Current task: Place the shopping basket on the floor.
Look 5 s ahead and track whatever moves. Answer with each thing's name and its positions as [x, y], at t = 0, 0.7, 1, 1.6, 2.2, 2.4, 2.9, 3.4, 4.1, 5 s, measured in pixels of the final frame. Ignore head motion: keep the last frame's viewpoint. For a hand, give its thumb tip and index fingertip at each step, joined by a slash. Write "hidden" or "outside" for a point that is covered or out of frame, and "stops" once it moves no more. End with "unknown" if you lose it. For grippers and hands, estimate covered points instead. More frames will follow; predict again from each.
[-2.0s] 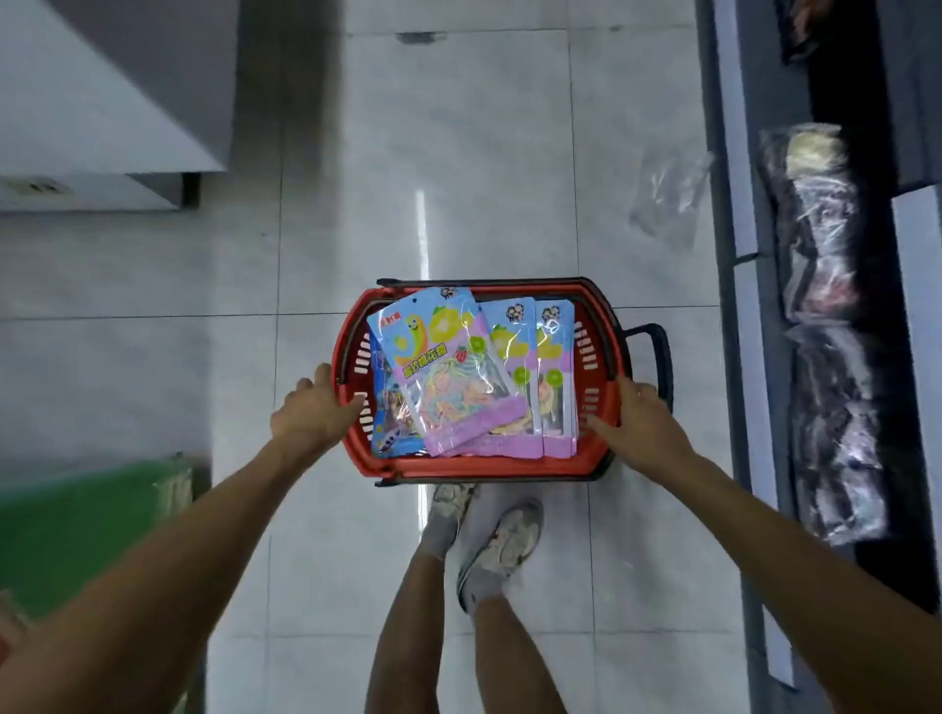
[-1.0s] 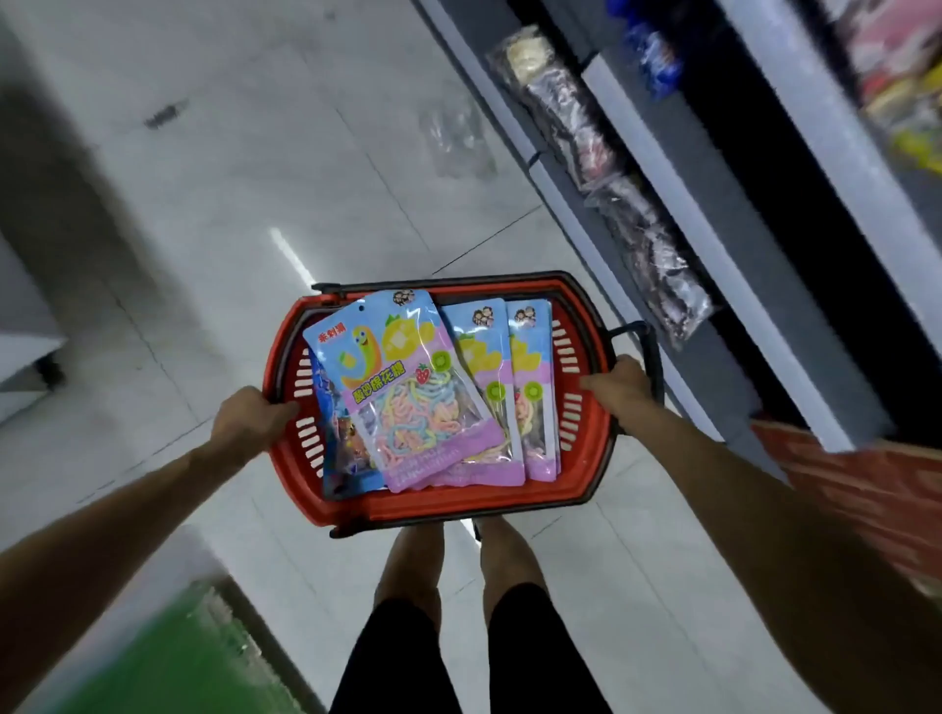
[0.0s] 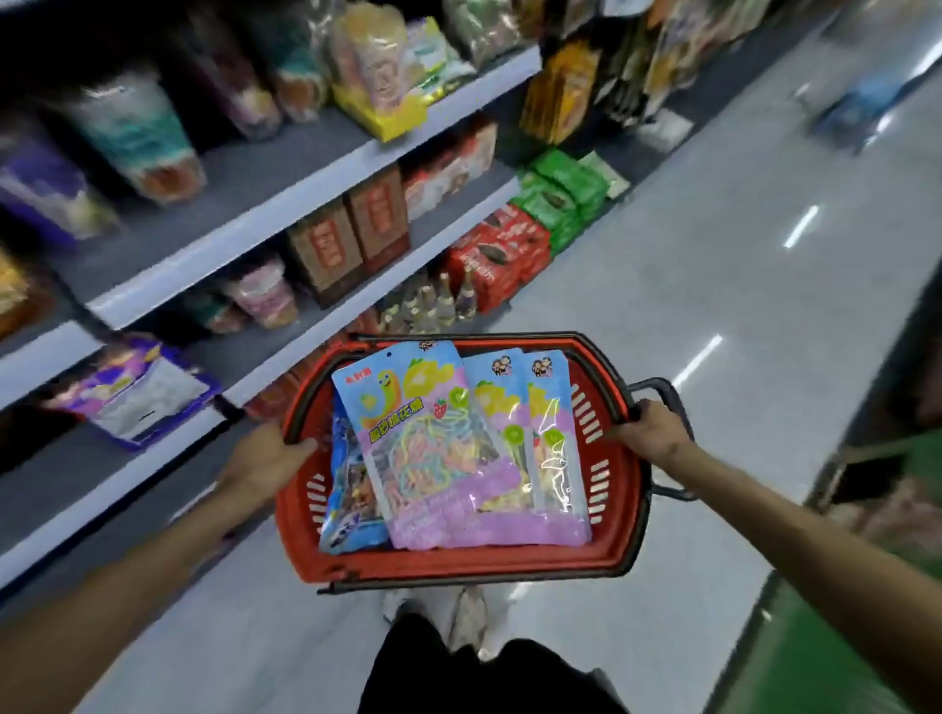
red shopping basket: [464, 462] [745, 258] [817, 196] [936, 97] outside outside outside outside outside outside
blue and pink marshmallow bag: [425, 439] [730, 224] [809, 164] [931, 67] outside outside outside outside outside outside
blue and pink marshmallow bag: [495, 446] [778, 269] [852, 210] outside outside outside outside outside outside outside
left hand: [318, 443]/[297, 461] [649, 174]/[635, 170] [747, 106]/[721, 112] [862, 32]/[832, 35] outside outside outside outside outside outside
right hand: [605, 436]/[617, 429] [891, 308]/[899, 321] outside outside outside outside outside outside outside outside

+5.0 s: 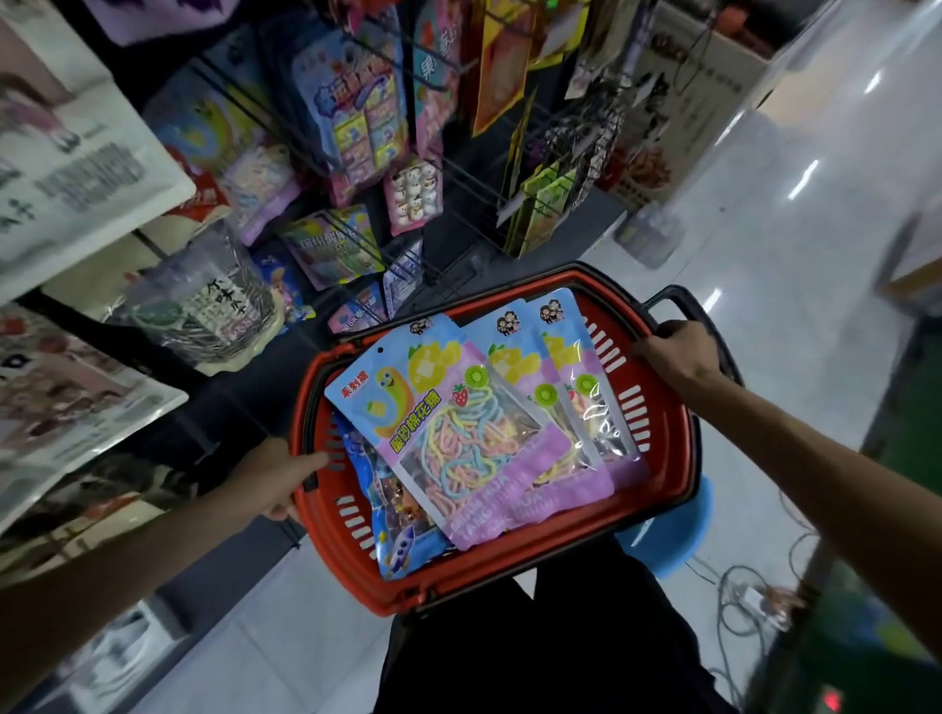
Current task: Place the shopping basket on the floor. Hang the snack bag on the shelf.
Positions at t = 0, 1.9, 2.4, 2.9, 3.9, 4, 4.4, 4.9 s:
red shopping basket: [495, 437] [567, 398] [545, 394] [527, 390] [536, 392] stops
blue and pink marshmallow bag: [446, 428] [551, 405] [529, 401] [511, 397] [520, 397] stops
blue and pink marshmallow bag: [527, 405] [574, 375] [554, 374] [537, 374] [548, 375] stops
right hand: [631, 346]/[642, 346] [588, 314]/[594, 311] unknown

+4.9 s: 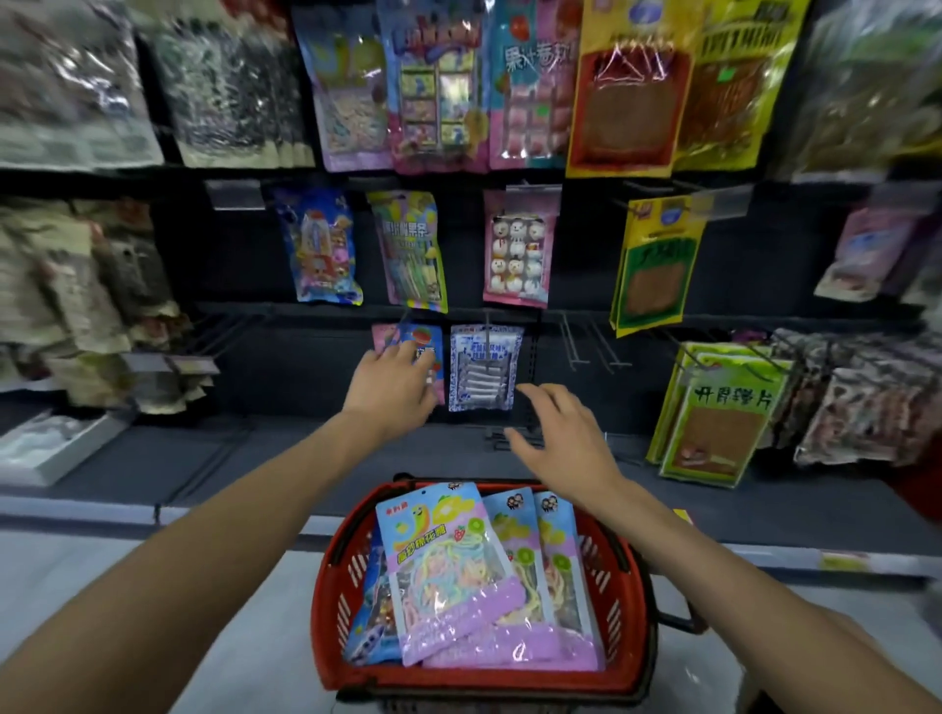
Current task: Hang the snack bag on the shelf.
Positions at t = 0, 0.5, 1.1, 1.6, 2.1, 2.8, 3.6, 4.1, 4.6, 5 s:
red shopping basket: [483, 592] [486, 586] [491, 582] [483, 583] [482, 580] [479, 575] [483, 530] [477, 540] stops
blue and pink marshmallow bag: [447, 568] [447, 568] [447, 568] [447, 568] [445, 552] [445, 554] [447, 516] [436, 527] stops
blue and pink marshmallow bag: [518, 574] [518, 574] [518, 574] [518, 574] [512, 559] [507, 547] [505, 501] [492, 511] [487, 490] [484, 495]
left hand: [428, 386]/[423, 363] [362, 551]/[346, 521] [372, 512]/[359, 514] [362, 522]/[348, 526] [350, 584]/[340, 548] [343, 577]/[339, 575] [356, 536]/[353, 538] [360, 533]/[334, 515] [367, 494]/[349, 493] [367, 495]/[353, 491]
right hand: [509, 428]/[523, 386] [564, 547]/[574, 506] [583, 514]/[586, 491] [615, 568]/[607, 511] [604, 579]/[603, 518] [605, 562]/[611, 509] [587, 513]/[604, 482] [587, 529]/[601, 488] [581, 516]/[616, 497] [589, 525]/[608, 501]

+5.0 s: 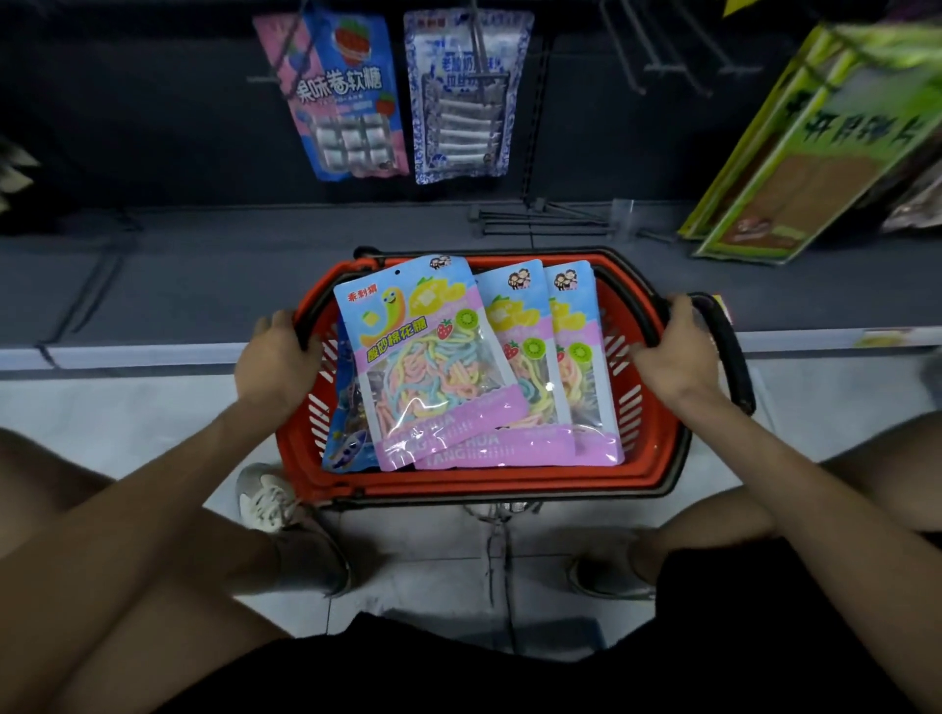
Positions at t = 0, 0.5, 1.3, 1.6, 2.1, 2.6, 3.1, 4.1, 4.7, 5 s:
blue and pink marshmallow bag: [428, 361] [432, 363] [423, 275] [369, 76] outside hidden hidden hidden outside outside
blue and pink marshmallow bag: [521, 362] [455, 360] stops
left hand: [319, 328]/[297, 322] [394, 334]/[361, 320] [363, 229]/[333, 202] [276, 30]/outside outside unknown
right hand: [634, 344]/[663, 309] [518, 334]/[511, 315] [476, 270]/[480, 250] [461, 96]/[466, 66] outside unknown

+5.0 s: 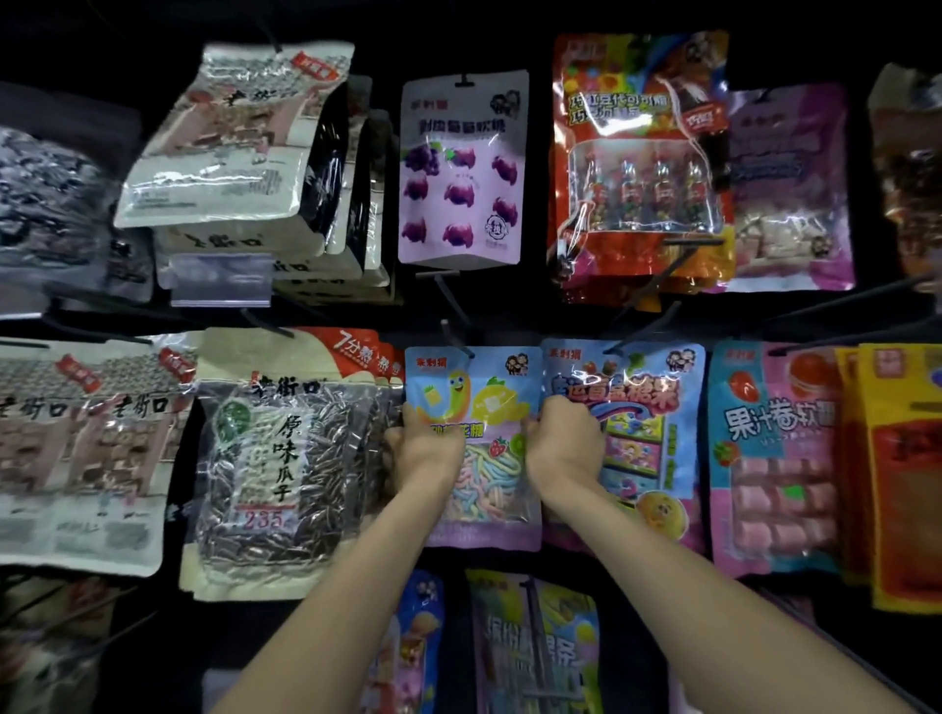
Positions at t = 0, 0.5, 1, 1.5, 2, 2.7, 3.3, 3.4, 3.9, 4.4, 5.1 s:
blue and pink marshmallow bag: [473, 445] [474, 444] [473, 442] [471, 443] [492, 458] stops
left hand: [452, 426]/[423, 408] [476, 434]/[432, 389] [475, 442]/[437, 386] [458, 497]/[447, 441] [529, 654]/[492, 545] unknown
right hand: [540, 418]/[543, 433] [530, 417]/[543, 389] [500, 471]/[492, 390] [508, 490]/[490, 427] [557, 635]/[548, 497] unknown

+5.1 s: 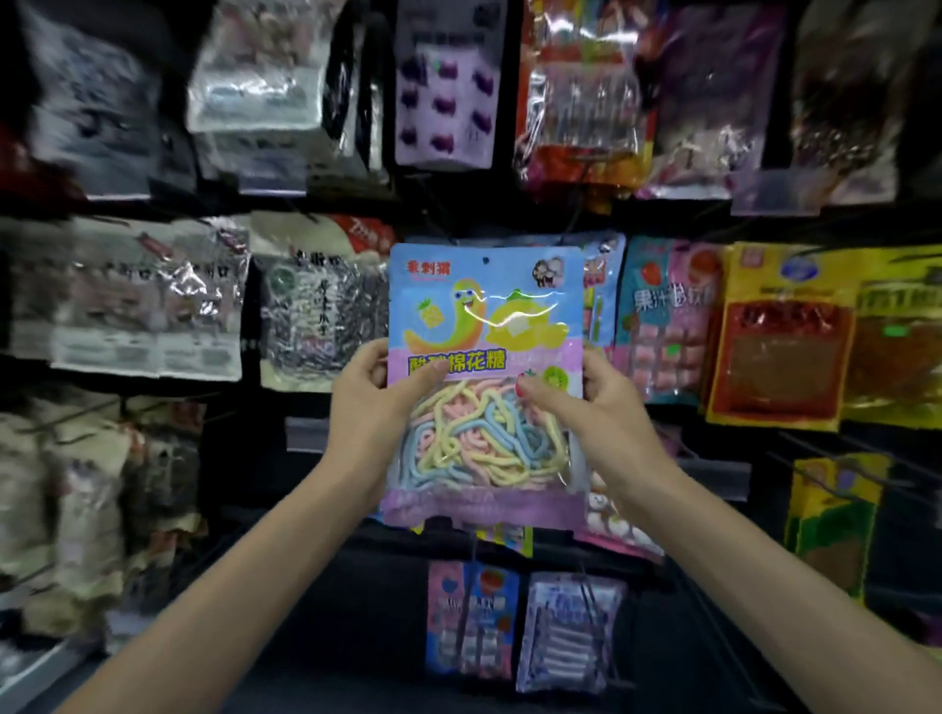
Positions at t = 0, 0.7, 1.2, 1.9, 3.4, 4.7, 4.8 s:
blue and pink marshmallow bag: [487, 386] [415, 302] [414, 311] [444, 306] [444, 302] hidden hidden
left hand: [444, 369]/[425, 357] [386, 287]/[380, 283] [390, 286]/[369, 256] [447, 303]/[409, 266] [435, 352]/[437, 308] outside outside
right hand: [526, 379]/[534, 355] [438, 282]/[484, 269] [444, 293]/[487, 284] [458, 314]/[493, 279] [483, 350]/[480, 332] outside outside

